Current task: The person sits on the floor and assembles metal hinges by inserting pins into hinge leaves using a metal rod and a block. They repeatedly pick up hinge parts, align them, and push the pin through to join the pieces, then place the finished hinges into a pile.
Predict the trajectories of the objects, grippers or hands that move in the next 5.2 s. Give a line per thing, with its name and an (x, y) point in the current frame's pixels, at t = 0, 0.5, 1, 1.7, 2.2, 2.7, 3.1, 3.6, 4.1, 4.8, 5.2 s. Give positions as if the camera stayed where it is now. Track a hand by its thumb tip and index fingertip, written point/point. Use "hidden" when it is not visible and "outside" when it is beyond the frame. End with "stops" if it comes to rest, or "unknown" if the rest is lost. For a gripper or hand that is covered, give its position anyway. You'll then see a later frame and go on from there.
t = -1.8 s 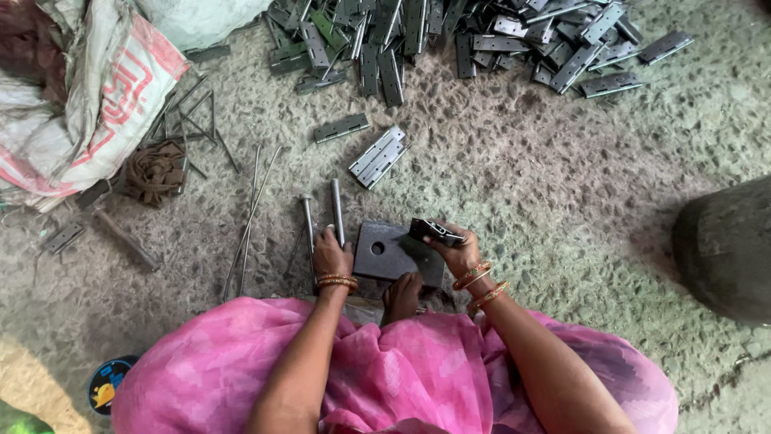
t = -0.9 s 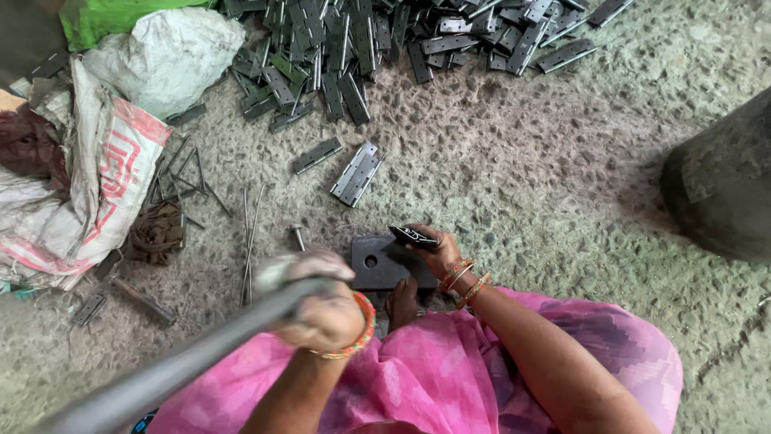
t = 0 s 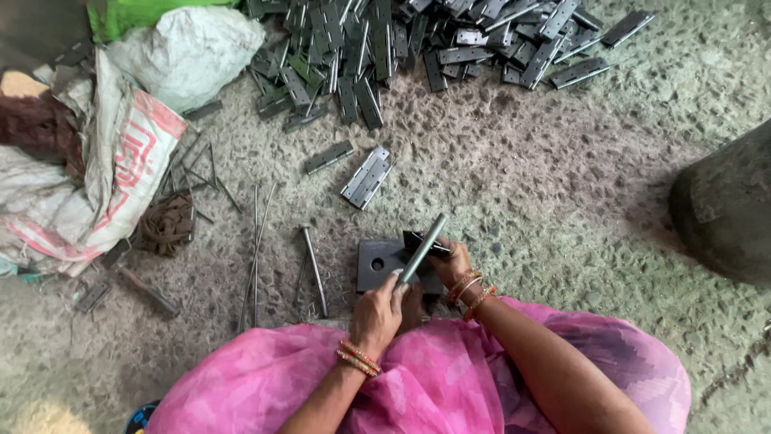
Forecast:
stack of dark metal hinges: (428, 246) (421, 242) (423, 241) (734, 96) hidden hidden hidden hidden hidden hidden hidden
plain thick steel rod: (420, 252) (351, 191) (322, 242) (336, 261) (332, 264) (329, 211) (325, 231) stops
steel hinge with light and dark leaves: (372, 183) (372, 183) (372, 183) (372, 183) (372, 183) (372, 183) (368, 170) (374, 183) (371, 218) (428, 212) (424, 204)
left hand: (402, 280)/(399, 264) (366, 247)/(354, 221) (333, 265)/(330, 266) (334, 290)/(323, 281) (335, 287)/(328, 279) (354, 233)/(345, 219) (362, 193)/(351, 180) (372, 186)/(371, 192) (367, 240)/(358, 234) (428, 241)/(425, 233) (422, 238)/(408, 221)
right hand: (425, 251)/(421, 230) (418, 253)/(418, 233) (421, 254)/(422, 239) (743, 100)/(740, 100) (569, 179)/(573, 166) (453, 208)/(451, 199) (445, 203)/(443, 196) (431, 215)/(430, 209) (424, 228)/(423, 224) (432, 210)/(429, 214) (435, 207)/(428, 212)

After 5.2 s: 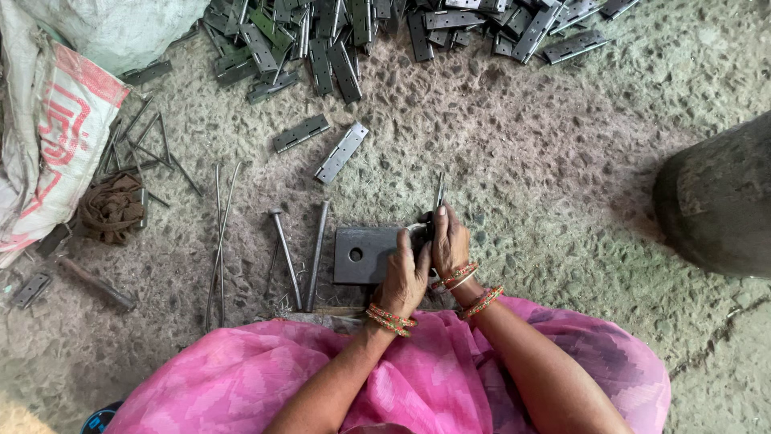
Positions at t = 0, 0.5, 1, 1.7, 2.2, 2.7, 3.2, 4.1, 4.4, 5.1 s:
steel hinge with light and dark leaves: (436, 211) (432, 224) (448, 216) (465, 218) (458, 212) (460, 203) stops
grey steel hinge: (341, 153) (341, 153) (341, 153) (348, 190) (300, 165) (393, 230) (432, 214) (471, 209) (472, 205) (474, 198)
grey steel hinge: hidden hidden hidden (351, 145) (351, 145) (351, 145) (351, 145) (358, 143) (356, 165) (322, 127)
left hand: (429, 245)/(413, 224) (406, 233)/(395, 220) (367, 186)/(363, 175) (346, 197)/(350, 200) (322, 193)/(303, 182) (391, 254)/(379, 243) (413, 220)/(423, 224) (351, 167)/(342, 150) (359, 180)/(344, 180) (342, 165)/(332, 147)
right hand: (442, 208)/(432, 210) (451, 210)/(445, 221) (462, 201)/(467, 204) (475, 209)/(489, 200) (467, 198)/(465, 186) (417, 232)/(416, 230) (446, 209)/(441, 204) (489, 211)/(497, 202) (488, 205)/(494, 195) (465, 204)/(458, 197)

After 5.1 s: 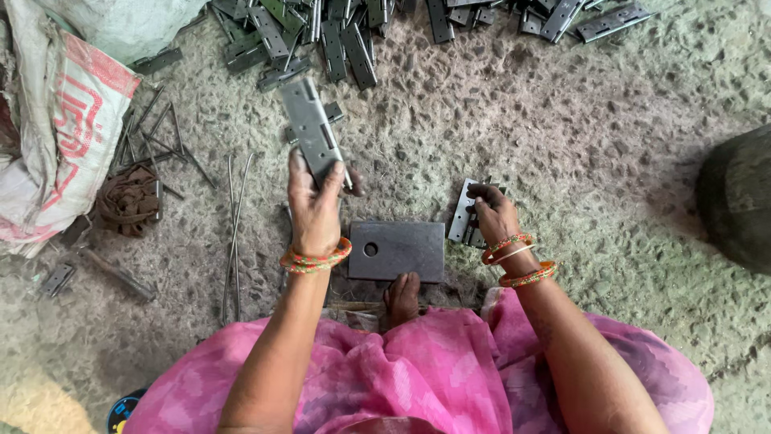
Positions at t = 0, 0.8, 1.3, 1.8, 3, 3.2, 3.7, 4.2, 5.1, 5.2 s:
grey steel hinge: (313, 130) (438, 224) (438, 214) (462, 205) (475, 212) stops
dark steel hinge: (330, 113) (330, 113) (330, 113) (330, 113) (343, 147) (353, 159) (389, 229) (445, 227) (504, 189) (552, 171)
left hand: (337, 171)/(326, 150) (438, 250)/(418, 243) (416, 223)/(411, 221) (436, 212)/(430, 211) (350, 160)/(351, 162) (355, 170)/(357, 171) (377, 249)/(367, 240) (438, 243)/(421, 241) (427, 197)/(436, 206) (452, 206)/(434, 209)
right hand: (478, 198)/(471, 189) (433, 217)/(438, 216) (442, 215)/(440, 205) (475, 202)/(476, 192) (516, 182)/(514, 173) (522, 179)/(519, 168) (506, 181)/(499, 171) (443, 210)/(448, 204) (512, 169)/(513, 158) (563, 162)/(564, 152)

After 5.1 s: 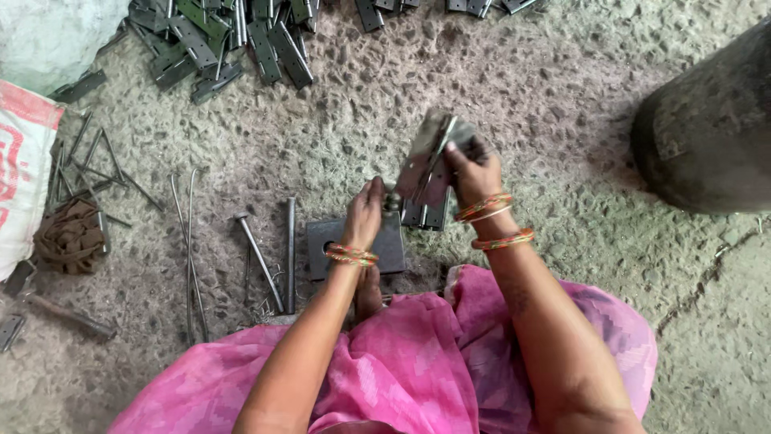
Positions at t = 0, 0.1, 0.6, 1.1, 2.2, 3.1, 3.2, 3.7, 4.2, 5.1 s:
long steel bolt with head: (260, 263) (260, 263) (260, 263) (260, 263) (260, 263) (260, 263) (260, 263) (248, 229) (248, 230) (342, 234)
grey steel hinge: (433, 184) (433, 184) (433, 184) (433, 184) (416, 192) hidden hidden hidden hidden hidden
grey steel hinge: (424, 212) (424, 212) (440, 190) (405, 181) (375, 214) hidden hidden hidden hidden hidden
dark steel hinge: (434, 157) (476, 133) (521, 129) (509, 136) (406, 234) (346, 238) (348, 241) (348, 240) (352, 239) (365, 247)
left hand: (376, 183)/(389, 192) (404, 190)/(389, 197) (432, 200)/(407, 178) (406, 190)/(400, 183) (393, 230)/(361, 210) (346, 228)/(345, 206) (341, 237)/(333, 212) (270, 259)/(268, 251) (272, 261)/(263, 259) (335, 270)/(329, 254)
right hand: (450, 143)/(450, 132) (496, 129)/(495, 119) (528, 119)/(534, 114) (511, 129)/(526, 121) (400, 208)/(408, 199) (363, 228)/(364, 203) (362, 226)/(365, 200) (362, 224)/(364, 202) (365, 224)/(366, 200) (370, 230)/(369, 208)

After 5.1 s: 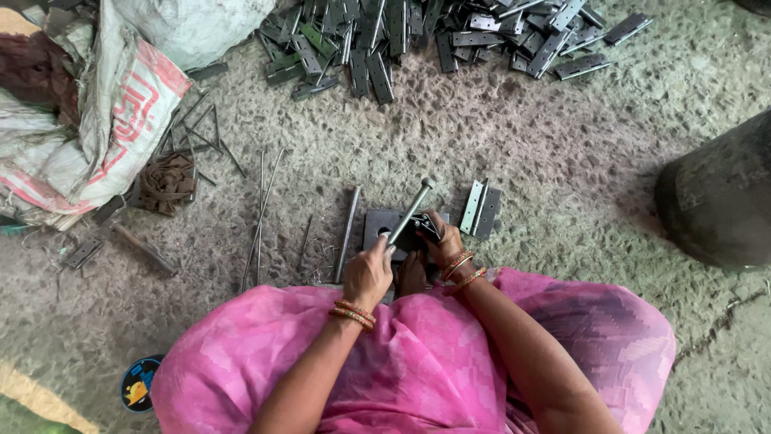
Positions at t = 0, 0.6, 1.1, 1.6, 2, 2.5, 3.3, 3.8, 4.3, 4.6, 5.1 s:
long steel bolt with head: (408, 213) (422, 217) (423, 209) (386, 194) (392, 205) (392, 227) (322, 237) (322, 228) (328, 214) (327, 211) (320, 211)
dark steel hinge: (424, 228) (425, 226) (426, 224) (424, 222) (427, 220) (423, 238) (462, 237) (485, 224) outside outside hidden
left hand: (393, 247)/(389, 235) (401, 244)/(399, 230) (398, 240)/(396, 223) (375, 238)/(370, 226) (377, 237)/(374, 227) (383, 247)/(383, 248) (342, 264)/(338, 261) (349, 256)/(346, 252) (360, 243)/(355, 239) (363, 242)/(358, 238) (365, 242)/(362, 237)
right hand: (418, 232)/(421, 213) (422, 229)/(425, 214) (422, 229)/(428, 207) (421, 227)/(430, 205) (423, 224)/(430, 207) (412, 248)/(419, 234) (460, 230)/(466, 228) (490, 220)/(488, 222) outside outside (516, 188)/(526, 186)

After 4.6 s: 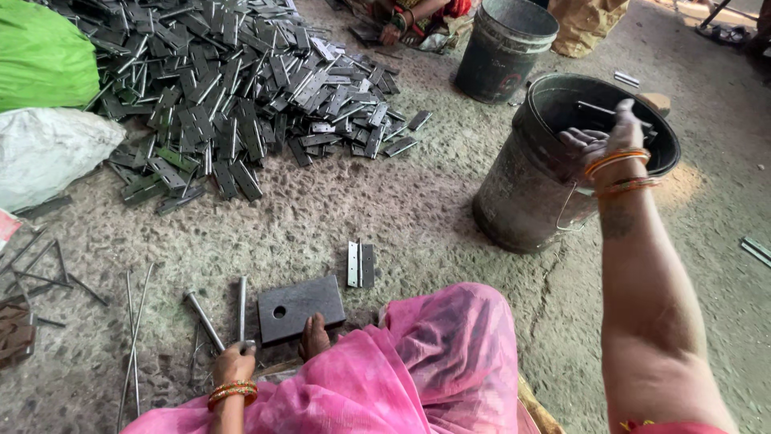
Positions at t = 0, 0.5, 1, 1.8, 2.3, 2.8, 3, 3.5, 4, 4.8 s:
steel hinge with light and dark leaves: (360, 264) (360, 264) (356, 262) (286, 294) (275, 299) (261, 303) (260, 290) (264, 296) (276, 291) (301, 271)
left hand: (254, 344)/(249, 341) (257, 343)/(253, 339) (258, 338)/(252, 335) (268, 304)/(249, 286) (261, 308)/(264, 315) (253, 314)/(251, 323) (249, 297)/(251, 304) (254, 302)/(259, 314) (266, 298)/(267, 305) (228, 349)/(221, 346)
right hand: (630, 102)/(607, 118) (382, 248)/(390, 245) (351, 283)/(378, 265) (312, 283)/(307, 277) (314, 257)/(315, 250) (311, 269)/(310, 264) (309, 273)/(308, 269) (309, 278)/(309, 274) (305, 279)/(306, 276) (303, 276)/(302, 264)

